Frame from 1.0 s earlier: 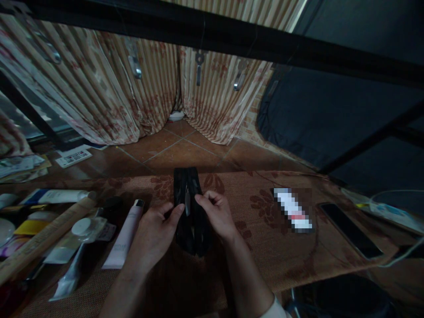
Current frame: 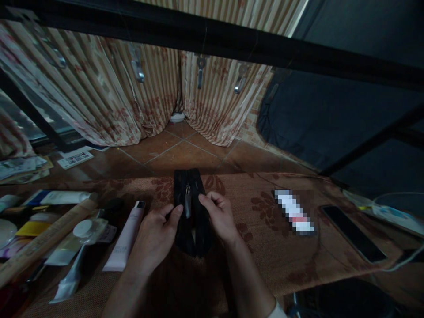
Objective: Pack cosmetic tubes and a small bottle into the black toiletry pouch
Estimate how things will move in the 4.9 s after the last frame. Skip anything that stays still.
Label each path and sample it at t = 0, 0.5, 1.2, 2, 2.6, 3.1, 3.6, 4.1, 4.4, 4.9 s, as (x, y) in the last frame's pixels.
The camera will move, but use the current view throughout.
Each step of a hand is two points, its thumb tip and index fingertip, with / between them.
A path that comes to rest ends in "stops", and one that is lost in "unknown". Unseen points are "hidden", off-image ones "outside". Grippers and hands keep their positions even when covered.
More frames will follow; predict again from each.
left hand: (184, 206)/(181, 223) (181, 206)/(182, 224) (179, 209)/(180, 225) (173, 209)/(178, 217) (169, 212)/(182, 204) (184, 210)/(178, 208) (189, 220)/(171, 207) (169, 222)/(168, 210) (166, 217)/(166, 205) (173, 220)/(164, 202)

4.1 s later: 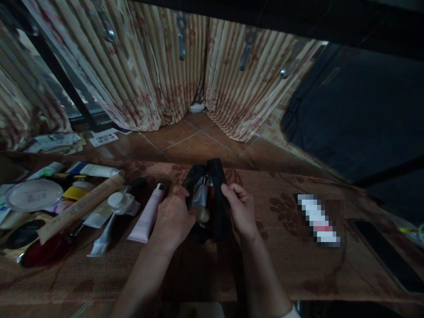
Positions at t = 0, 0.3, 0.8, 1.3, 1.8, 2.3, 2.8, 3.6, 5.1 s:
black toiletry pouch: (207, 201) (207, 201) (207, 202) (207, 203) (208, 202) (206, 200) (208, 199) (205, 203) (216, 208)
left hand: (188, 207)/(187, 195) (186, 201)/(186, 191) (191, 206)/(185, 187) (182, 201)/(184, 185) (195, 202)/(190, 189) (193, 205)/(187, 191) (184, 192)/(183, 185) (183, 193)/(184, 195) (200, 207)/(200, 189)

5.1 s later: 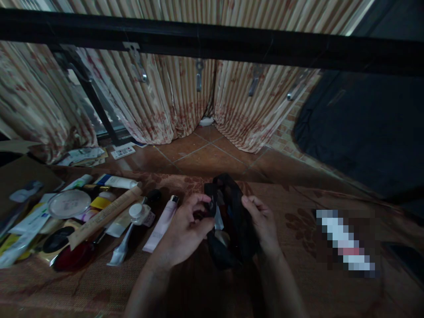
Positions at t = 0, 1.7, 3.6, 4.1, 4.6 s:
black toiletry pouch: (229, 223) (230, 213) (231, 210) (230, 209) (228, 212)
left hand: (214, 221)/(213, 203) (210, 233)/(210, 215) (239, 209)/(238, 199) (244, 220)/(254, 206) (230, 228)/(233, 223)
right hand: (243, 197)/(248, 213) (257, 241)/(248, 235) (255, 230)/(252, 211) (257, 233)/(253, 214) unknown

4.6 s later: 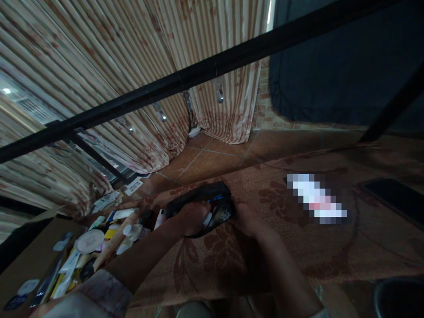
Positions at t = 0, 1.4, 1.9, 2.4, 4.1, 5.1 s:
small pale tube with silver cap: hidden (196, 216) (202, 209) (203, 213) (203, 220) (171, 221)
left hand: (204, 221)/(208, 217) (190, 223)/(197, 216) (194, 220)/(194, 225) (196, 234)/(204, 230) (196, 229)/(199, 227) (179, 229)/(165, 203)

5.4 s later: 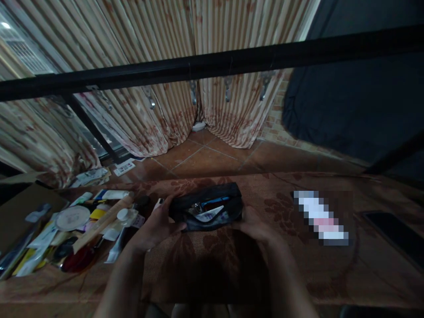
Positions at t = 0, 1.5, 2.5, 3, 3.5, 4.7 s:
black toiletry pouch: (206, 208) (202, 195) (195, 217) (194, 215) (193, 212) (187, 212)
right hand: (229, 224)/(225, 215) (222, 199)/(233, 174) (209, 227)/(205, 212) (204, 205)/(204, 201) (203, 214)/(209, 224) (194, 205)/(193, 201)

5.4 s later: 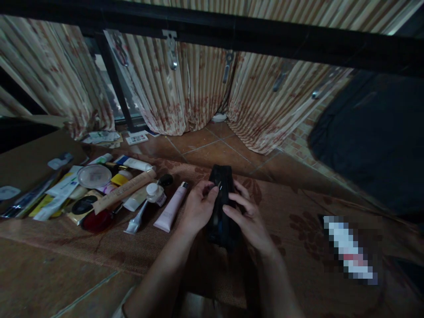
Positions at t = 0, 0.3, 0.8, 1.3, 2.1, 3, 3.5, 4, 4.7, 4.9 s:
left hand: (217, 187)/(217, 187) (229, 196)/(219, 189) (230, 209)/(226, 192) (217, 197)/(222, 200) (216, 201)/(234, 192) (237, 205)/(239, 185) (235, 206)/(242, 190) (231, 201)/(238, 187) (228, 201)/(243, 193) (227, 202)/(241, 195)
right hand: (223, 206)/(221, 197) (227, 204)/(223, 197) (231, 201)/(226, 194) (235, 201)/(233, 190) (242, 201)/(239, 196) (239, 200)/(239, 191) (235, 203)/(238, 192) (238, 199)/(237, 198) (233, 203)/(235, 191) (234, 202)/(234, 192)

